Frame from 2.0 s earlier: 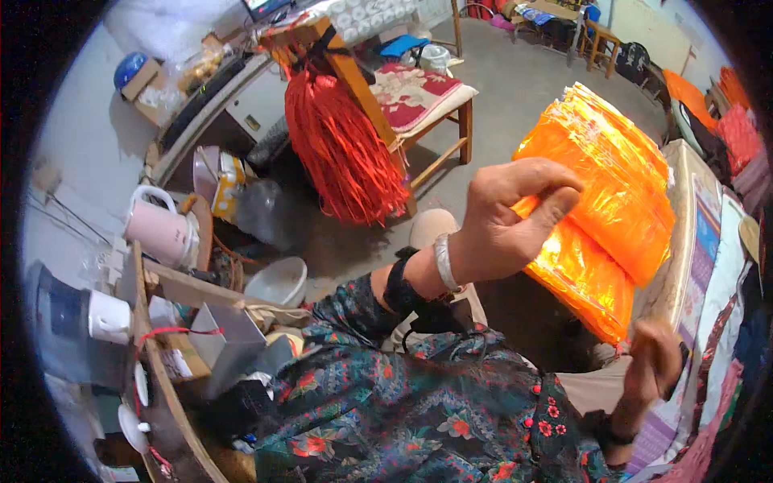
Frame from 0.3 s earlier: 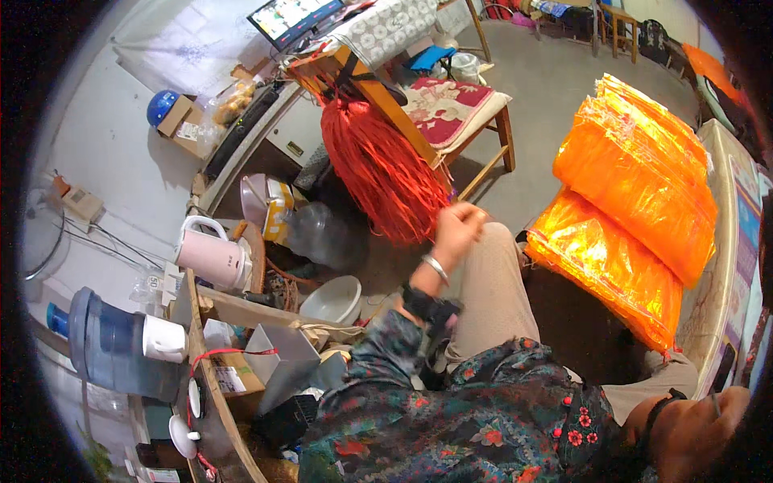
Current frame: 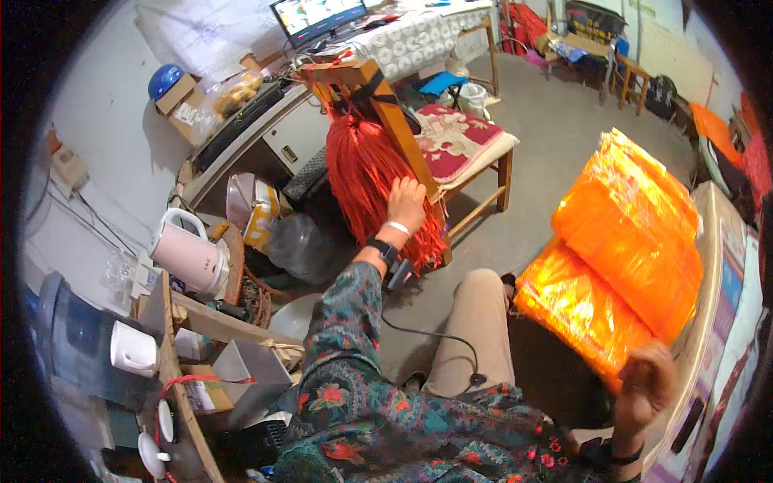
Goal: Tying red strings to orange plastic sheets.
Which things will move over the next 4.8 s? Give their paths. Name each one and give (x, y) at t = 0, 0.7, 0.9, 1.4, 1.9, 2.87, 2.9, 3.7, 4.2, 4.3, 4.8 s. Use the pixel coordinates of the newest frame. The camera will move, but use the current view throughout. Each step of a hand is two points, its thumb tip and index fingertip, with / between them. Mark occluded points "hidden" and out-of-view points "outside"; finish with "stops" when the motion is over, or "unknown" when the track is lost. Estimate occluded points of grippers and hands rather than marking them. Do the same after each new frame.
red plastic string: hidden (464, 248) (497, 321) (546, 380) (505, 347) (490, 345) (489, 343) (574, 365) (571, 368) (577, 372) (600, 420)
orange plastic mesh sheet: (628, 248) (628, 248) (628, 248) (628, 248) (628, 248) (628, 248) (628, 248) (628, 248) (630, 260) (634, 260) (611, 318)
metal threading needle: hidden hidden (584, 326) (557, 375) (604, 363) (593, 366) (593, 365) (657, 365) hidden hidden hidden
left hand: (421, 198)/(421, 195) (504, 263)/(505, 266) (555, 356)/(547, 367) (608, 329)/(610, 345) (608, 352)/(608, 360) (600, 349)/(598, 360) (597, 344)/(595, 356) (591, 324)/(588, 326) (635, 257)/(638, 254) (634, 260)/(637, 258) (609, 348)/(610, 341)
right hand: (640, 358)/(636, 359) (571, 341)/(563, 343) (576, 343)/(563, 342) (561, 389)/(552, 393) (603, 373)/(594, 370) (601, 383)/(600, 372) (600, 388)/(599, 376) (642, 367)/(640, 362) (626, 378)/(624, 372) (638, 386)/(637, 379) (673, 426)/(672, 421)

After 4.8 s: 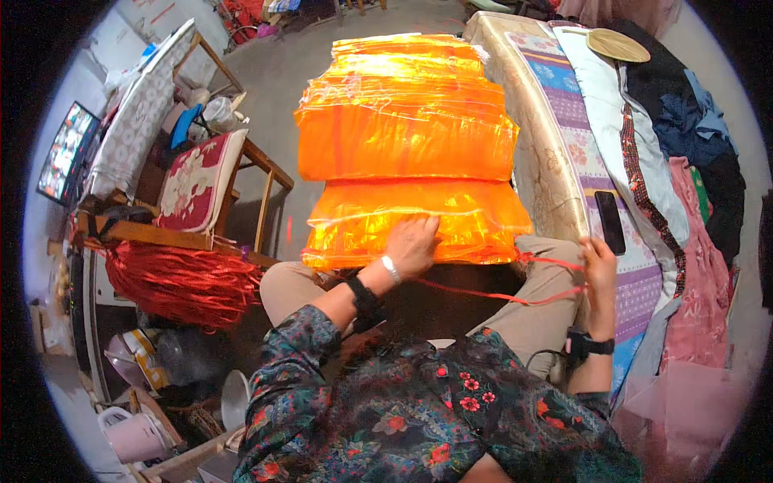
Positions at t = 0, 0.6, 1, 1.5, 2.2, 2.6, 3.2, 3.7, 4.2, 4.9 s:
red plastic string: (495, 296) (524, 227) hidden hidden hidden hidden hidden hidden hidden hidden
orange plastic mesh sheet: (417, 211) (419, 221) (416, 225) (416, 223) (409, 222) (413, 216) (397, 213) (384, 210) (370, 207) (383, 207)
metal threading needle: hidden hidden hidden (492, 222) (476, 219) (466, 217) (429, 210) (401, 206) stops
left hand: (435, 239)/(430, 232) (339, 256)/(340, 251) (404, 265)/(403, 263) (469, 224)/(470, 226) (470, 224)/(469, 225) (436, 235)/(436, 231) (411, 237)/(411, 226) (391, 232)/(388, 218) (404, 214)/(402, 207) (363, 222)/(371, 217)
right hand: (584, 242)/(579, 239) (515, 244)/(512, 236) (515, 246)/(521, 244) (500, 241)/(500, 238) (475, 218)/(464, 205) (489, 225)/(476, 219) (467, 216)/(444, 209) (442, 210)/(417, 203) (415, 203)/(399, 202) (415, 205)/(411, 210)

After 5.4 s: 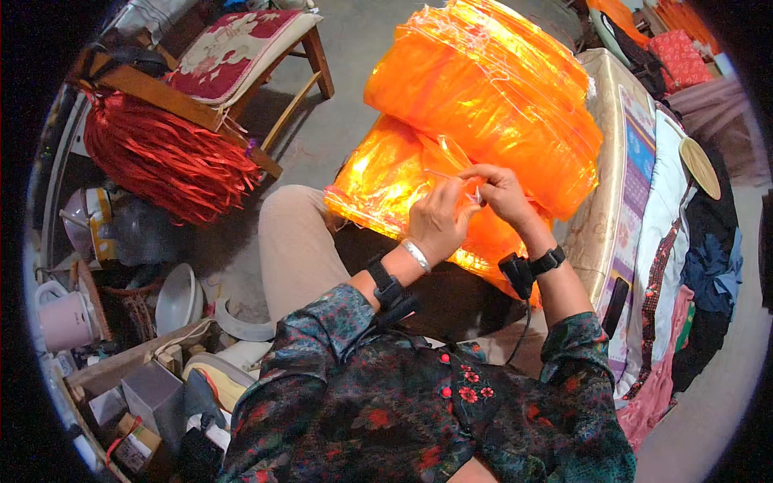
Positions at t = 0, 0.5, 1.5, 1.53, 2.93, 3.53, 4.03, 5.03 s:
orange plastic mesh sheet: (441, 167) (445, 168) (452, 164) (454, 164) (479, 161) (479, 169) (476, 174) (481, 190)
metal threading needle: (453, 192) (450, 194) hidden hidden hidden hidden hidden (460, 229)
left hand: (462, 201)/(459, 190) (424, 202)/(430, 181) (453, 193)/(454, 186) (454, 189)/(456, 183) (468, 179)/(469, 179) (454, 179)/(452, 177) (474, 184)/(478, 183) (475, 170)/(469, 167)
right hand: (478, 189)/(459, 176) (487, 194)/(469, 188) (481, 190)/(477, 186) (477, 193)/(474, 187) (505, 175)/(493, 176) (510, 170)/(500, 170) (525, 155)/(518, 140) (466, 194)/(461, 200)

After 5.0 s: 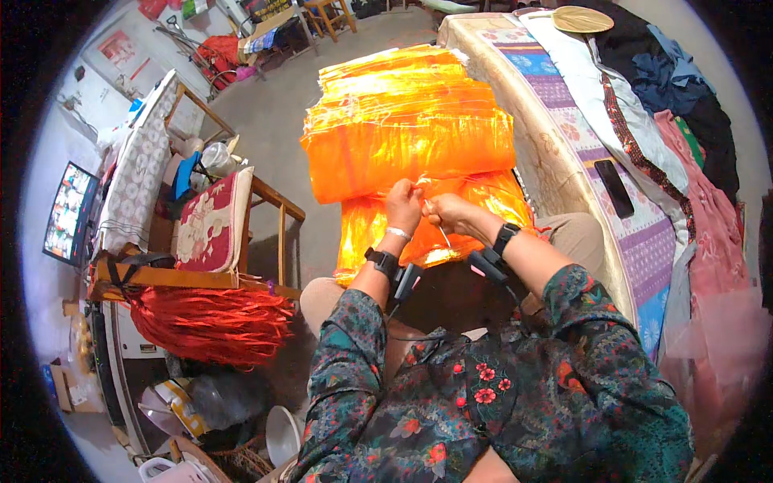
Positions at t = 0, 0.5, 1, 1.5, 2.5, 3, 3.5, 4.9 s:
red plastic string: hidden (457, 259) (545, 252) (534, 223) (459, 295) (467, 273) (468, 294) (466, 295)
orange plastic mesh sheet: (435, 199) (437, 214) (450, 207) (452, 212) (426, 227) (432, 224) (432, 223) (418, 230)
metal threading needle: (443, 237) (474, 272) hidden hidden hidden (491, 227) (490, 225) hidden
left hand: (420, 191)/(414, 192) (428, 199)/(417, 207) (436, 206)/(432, 206) (465, 217)/(463, 235) (448, 237)/(457, 251) (463, 257)/(475, 267) (465, 259)/(474, 269) (464, 282)/(464, 287)
right hand: (428, 211)/(427, 217) (496, 280)/(493, 283) (552, 189)/(540, 195) (621, 193)/(617, 195) (480, 292)/(474, 298) (472, 240)/(468, 239) (468, 244)/(468, 241) (457, 271)/(468, 270)

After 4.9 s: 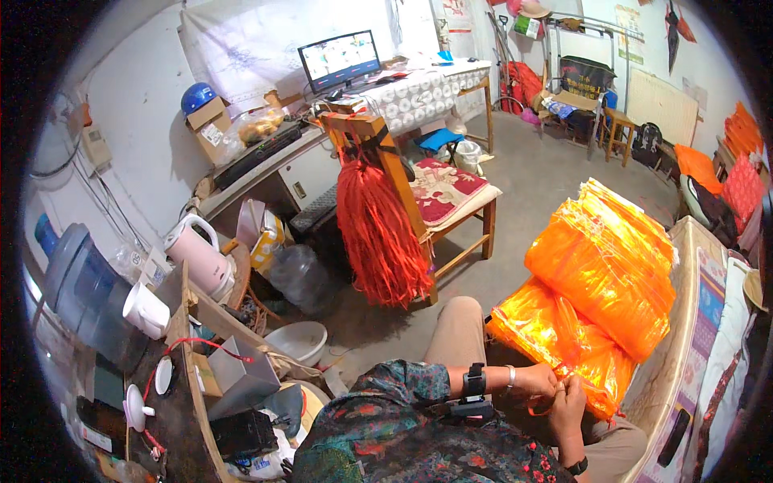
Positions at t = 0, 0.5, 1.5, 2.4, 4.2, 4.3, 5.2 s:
red plastic string: (543, 405) (537, 407) (536, 415) (539, 404) (553, 412) (553, 413) (564, 375)
left hand: (549, 398)/(544, 401) (565, 390)/(567, 374) (548, 393)/(553, 392) (552, 376)/(550, 375) (567, 347)/(564, 354) (566, 337)/(564, 346) (576, 339)/(567, 334)
right hand: (561, 382)/(565, 389) (568, 375)/(562, 380) (558, 388)/(554, 396) (565, 380)/(559, 382) (587, 377)/(590, 375) (590, 373)/(594, 371) (607, 330)/(609, 338)

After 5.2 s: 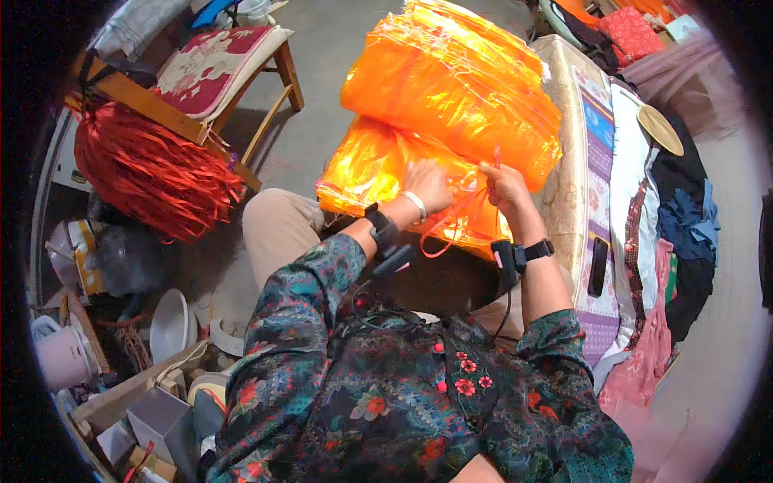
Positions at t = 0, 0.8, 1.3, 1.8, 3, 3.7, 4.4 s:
red plastic string: (447, 229) (406, 165) (376, 125) hidden hidden hidden hidden
orange plastic mesh sheet: (435, 169) (424, 179) (439, 180) (421, 192) (424, 182) stops
red plastic string: hidden hidden hidden hidden hidden (148, 150) (270, 253)
left hand: (447, 183)/(434, 180) (381, 181)/(371, 176) (411, 167)/(399, 169) (327, 194)/(324, 196) (161, 146)/(160, 145) (205, 148)/(205, 144) (407, 199)/(420, 217)
right hand: (485, 164)/(491, 175) (507, 181)/(506, 176) (463, 179)/(471, 178) (515, 250)/(515, 248) (511, 220)/(508, 219) (441, 226)/(436, 227) (399, 277)/(397, 282)

